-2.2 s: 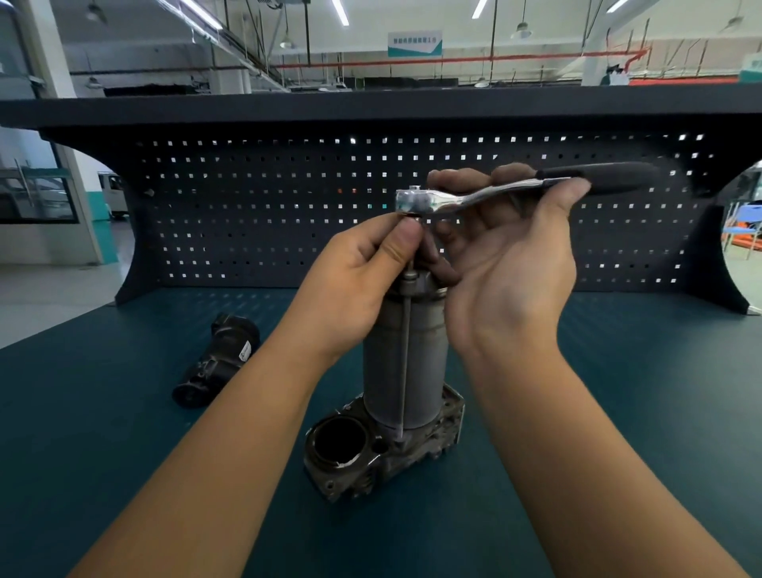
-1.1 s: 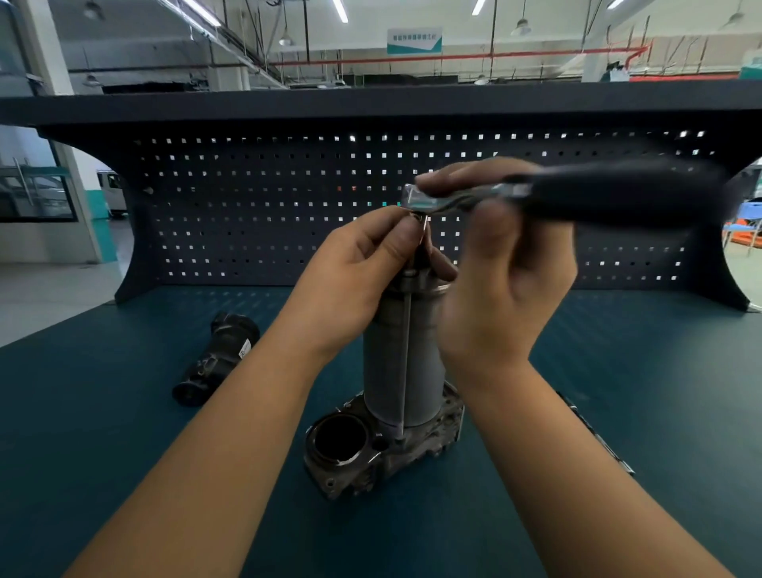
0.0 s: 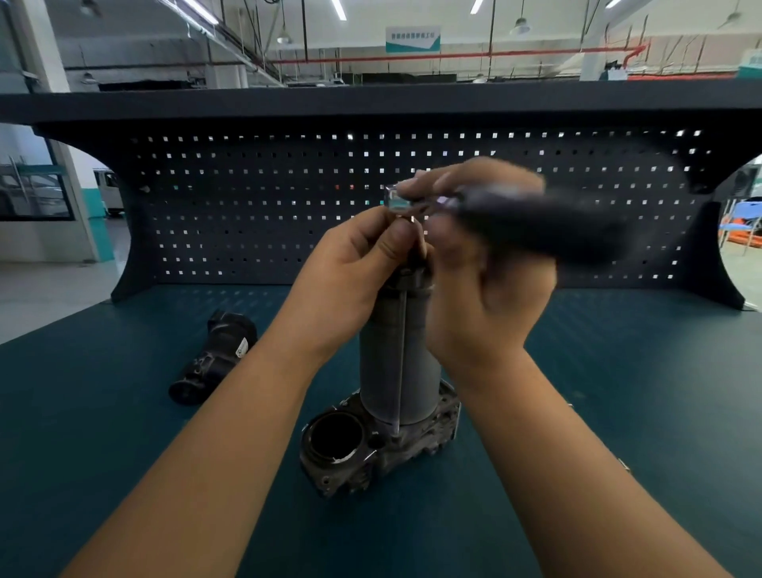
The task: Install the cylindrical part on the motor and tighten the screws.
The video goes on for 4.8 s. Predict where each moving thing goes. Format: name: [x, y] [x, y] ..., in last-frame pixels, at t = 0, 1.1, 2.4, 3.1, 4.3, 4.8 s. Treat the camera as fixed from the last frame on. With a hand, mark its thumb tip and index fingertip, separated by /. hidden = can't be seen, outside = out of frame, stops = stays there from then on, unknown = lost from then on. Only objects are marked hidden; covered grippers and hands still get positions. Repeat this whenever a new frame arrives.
ratchet wrench with black handle: [500, 217] [532, 218] [556, 199] [565, 189] [501, 234] [536, 180]
left hand: [420, 220]/[437, 240] [412, 220]/[441, 244] [412, 212]/[444, 239] [419, 217]/[443, 243] [417, 225]/[444, 220] [411, 221]/[431, 247]
right hand: [451, 166]/[417, 191] [476, 179]/[451, 179] [482, 167]/[455, 172] [486, 158]/[481, 149] [414, 163]/[398, 156] [496, 137]/[467, 151]

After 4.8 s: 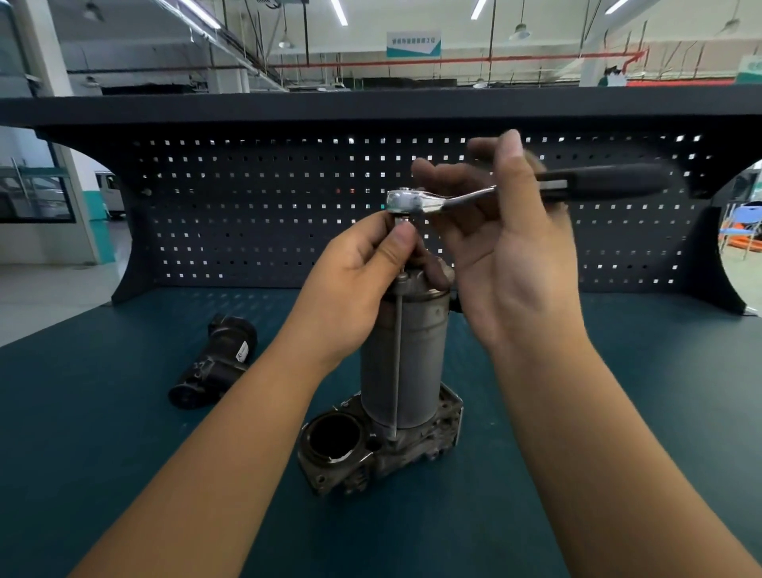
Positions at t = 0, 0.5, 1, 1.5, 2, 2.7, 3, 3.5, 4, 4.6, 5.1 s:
ratchet wrench with black handle: [538, 186] [546, 178] [529, 197] [519, 183] [480, 207] [519, 194] [530, 199] [535, 189] [583, 201] [542, 402] [534, 429]
left hand: [413, 226]/[432, 251] [411, 225]/[430, 252] [404, 222]/[433, 240] [404, 219]/[424, 253] [401, 215]/[429, 255] [394, 213]/[422, 252] [390, 214]/[424, 245] [404, 212]/[426, 245] [384, 208]/[421, 248] [439, 288]/[419, 256] [437, 275]/[421, 255]
right hand: [498, 142]/[469, 157] [480, 145]/[473, 159] [439, 155]/[454, 161] [473, 159]/[462, 176] [475, 172]/[456, 177] [477, 165]/[466, 178] [455, 161]/[461, 167] [457, 151]/[450, 145] [549, 156]/[556, 154] [499, 384]/[502, 387] [542, 422]/[521, 409]

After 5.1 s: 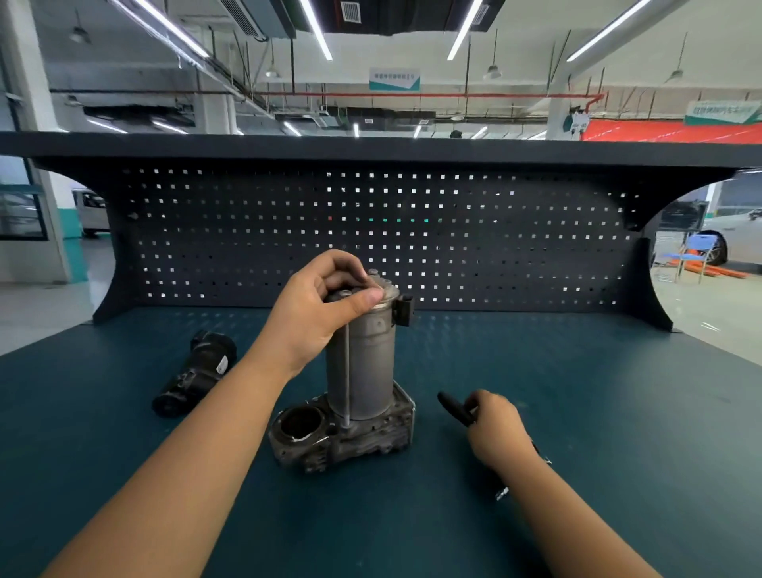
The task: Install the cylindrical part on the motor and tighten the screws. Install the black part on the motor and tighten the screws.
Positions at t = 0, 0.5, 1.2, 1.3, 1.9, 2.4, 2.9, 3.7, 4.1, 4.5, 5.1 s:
ratchet wrench with black handle: [476, 427] [454, 415] [489, 439] stops
black plastic housing with white label: [198, 373] [198, 373] [198, 373] [198, 373] [200, 374] [206, 370] [161, 388] [199, 415] [206, 416] [202, 433] [279, 367]
left hand: [381, 295]/[369, 280] [388, 288]/[395, 284] [311, 304]/[314, 285] [262, 333]/[261, 315] [210, 398]/[171, 399] [224, 369]/[194, 378] [173, 396]/[157, 352] [147, 387]/[206, 338] [226, 416]/[139, 339] [209, 458]/[217, 419] [288, 386]/[284, 351]
right hand: [483, 421]/[468, 411] [448, 387]/[450, 366] [359, 398]/[415, 328] [361, 402]/[411, 326] [357, 407]/[407, 327] [355, 405]/[410, 330] [356, 399]/[412, 326] [360, 403]/[411, 327] stops

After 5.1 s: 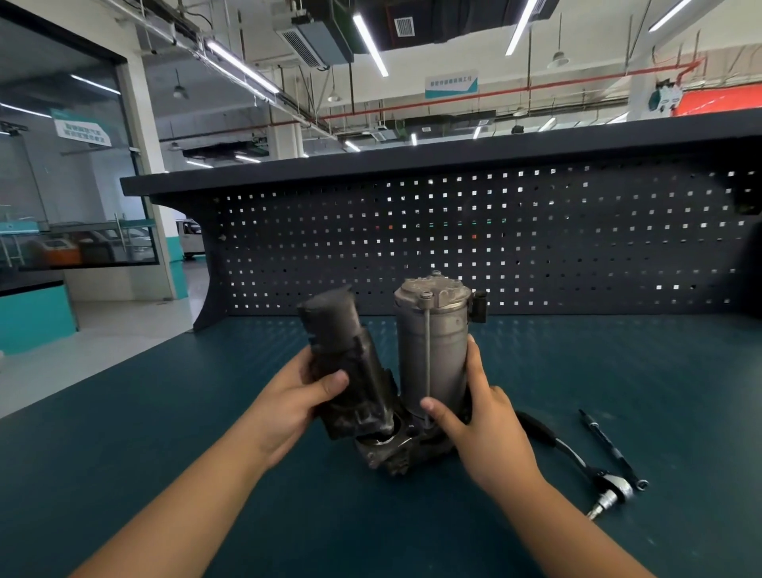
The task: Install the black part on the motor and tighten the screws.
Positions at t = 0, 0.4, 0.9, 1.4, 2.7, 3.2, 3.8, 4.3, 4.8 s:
black plastic housing with white label: [348, 366] [360, 371] [367, 366] [369, 360] [369, 367] [372, 372] [371, 369] [364, 372] [356, 372]
left hand: [356, 384]/[351, 352] [367, 386]/[364, 347] [383, 374]/[353, 336] [398, 354]/[364, 339] [374, 370]/[372, 343] [370, 385]/[376, 361] [384, 387]/[372, 349] [390, 384]/[374, 357] [387, 381]/[371, 357]

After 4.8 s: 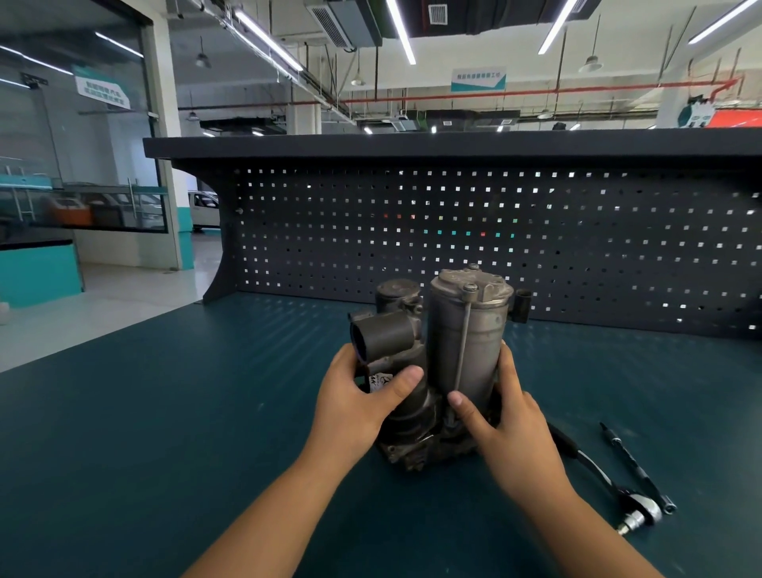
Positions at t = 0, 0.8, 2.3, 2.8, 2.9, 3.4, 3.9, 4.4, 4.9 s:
black plastic housing with white label: [395, 361] [401, 353] [405, 360] [400, 353] [387, 349] [398, 352] [396, 353] [381, 340] [398, 352]
left hand: [420, 373]/[400, 347] [434, 351]/[364, 285] [408, 399]/[403, 348] [391, 376]/[402, 350] [378, 366]/[393, 346] [395, 376]/[397, 347] [410, 376]/[377, 328] [422, 351]/[367, 304] [407, 371]/[396, 334]

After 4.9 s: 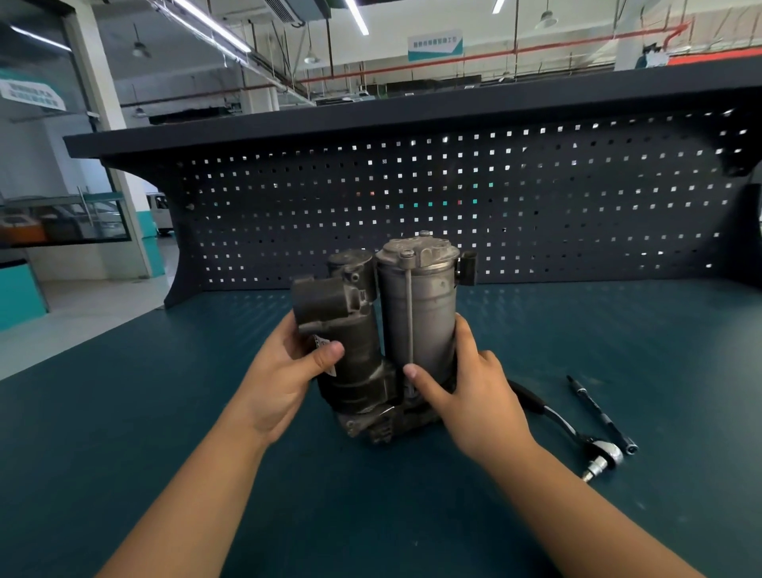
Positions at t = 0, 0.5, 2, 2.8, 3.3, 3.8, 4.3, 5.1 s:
black plastic housing with white label: [345, 334] [344, 331] [342, 323] [358, 341] [363, 346] [368, 345] [388, 338] [384, 339]
left hand: [352, 352]/[344, 315] [368, 342]/[356, 317] [338, 334]/[340, 301] [346, 344]/[353, 309] [346, 348]/[358, 311] [349, 355]/[365, 325] [365, 358]/[377, 328] [318, 325]/[350, 330]
right hand: [404, 366]/[453, 303] [402, 366]/[450, 304] [403, 370]/[448, 303] [407, 371]/[448, 305] [405, 373]/[448, 304] [402, 375]/[456, 297] [419, 353]/[458, 290] [430, 344]/[460, 291]

